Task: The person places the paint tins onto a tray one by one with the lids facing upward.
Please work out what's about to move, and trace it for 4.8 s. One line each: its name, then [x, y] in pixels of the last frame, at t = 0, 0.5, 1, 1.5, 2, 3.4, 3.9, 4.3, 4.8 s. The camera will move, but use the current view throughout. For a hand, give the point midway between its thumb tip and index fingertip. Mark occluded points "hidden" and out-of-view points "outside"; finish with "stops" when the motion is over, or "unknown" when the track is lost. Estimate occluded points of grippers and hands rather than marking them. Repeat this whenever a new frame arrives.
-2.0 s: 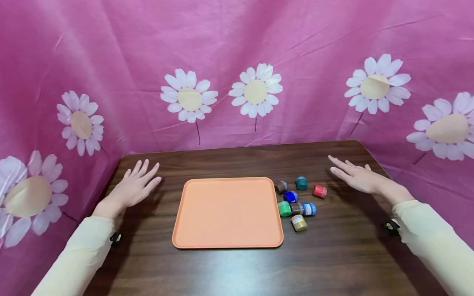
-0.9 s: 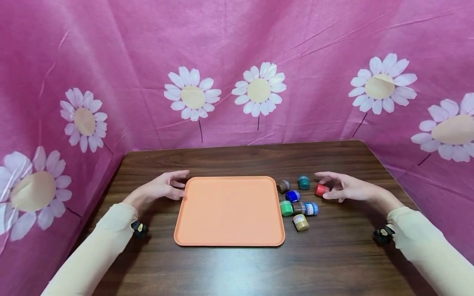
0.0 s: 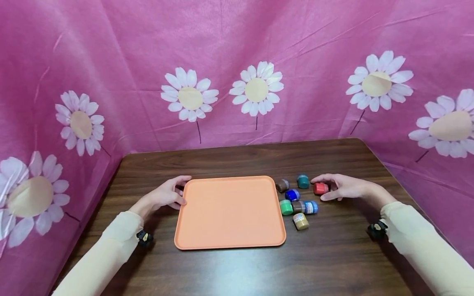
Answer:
red paint tin: [321, 188] [321, 188] [321, 188] [322, 189] [322, 189] [275, 162] [240, 164] [215, 169] [195, 177]
right hand: [324, 192] [324, 193] [325, 194] [325, 194] [325, 194] [277, 166] [241, 169] [218, 171] [199, 177]

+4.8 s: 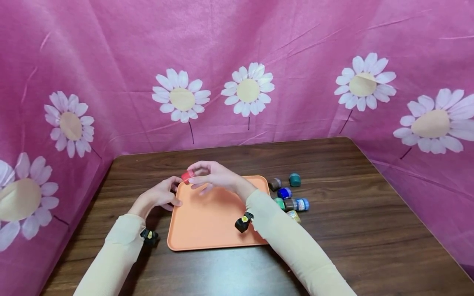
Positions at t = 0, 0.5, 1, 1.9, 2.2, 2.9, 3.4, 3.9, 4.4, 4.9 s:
red paint tin: [188, 177] [190, 183] [189, 186] [186, 187] stops
right hand: [192, 177] [190, 183] [187, 188] [188, 185] [189, 185] [198, 184] [237, 174] [277, 174] [296, 177] [301, 182]

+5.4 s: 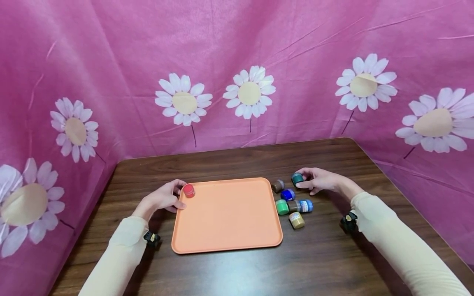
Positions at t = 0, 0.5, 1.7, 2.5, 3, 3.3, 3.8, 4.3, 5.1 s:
teal paint tin: [297, 178] [297, 178] [298, 177] [299, 177] [298, 176] [292, 173] [271, 165] [250, 161] [222, 168]
right hand: [302, 183] [299, 181] [302, 179] [304, 177] [302, 177] [297, 174] [276, 167] [253, 163] [224, 169]

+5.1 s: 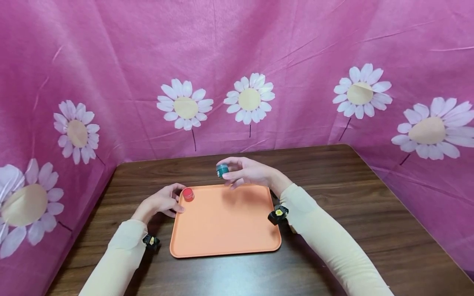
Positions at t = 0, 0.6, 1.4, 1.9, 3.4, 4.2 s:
teal paint tin: [222, 171] [214, 175] [209, 189] [209, 190] [208, 194] [211, 195]
right hand: [224, 172] [215, 179] [210, 194] stops

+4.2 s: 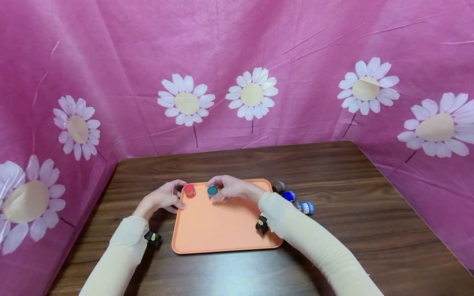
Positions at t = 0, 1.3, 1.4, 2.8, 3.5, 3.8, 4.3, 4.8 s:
right hand: [212, 195] [256, 183] [264, 183] [313, 207] stops

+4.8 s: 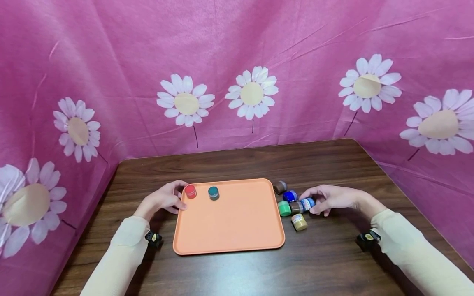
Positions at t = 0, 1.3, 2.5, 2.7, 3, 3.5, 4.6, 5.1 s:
light blue paint tin: [307, 204] [287, 185] [253, 179] [250, 176] [248, 175] [244, 173] [240, 188] [240, 188]
right hand: [312, 208] [289, 187] [254, 182] [250, 179] [248, 177] [244, 177] [239, 193] [239, 192]

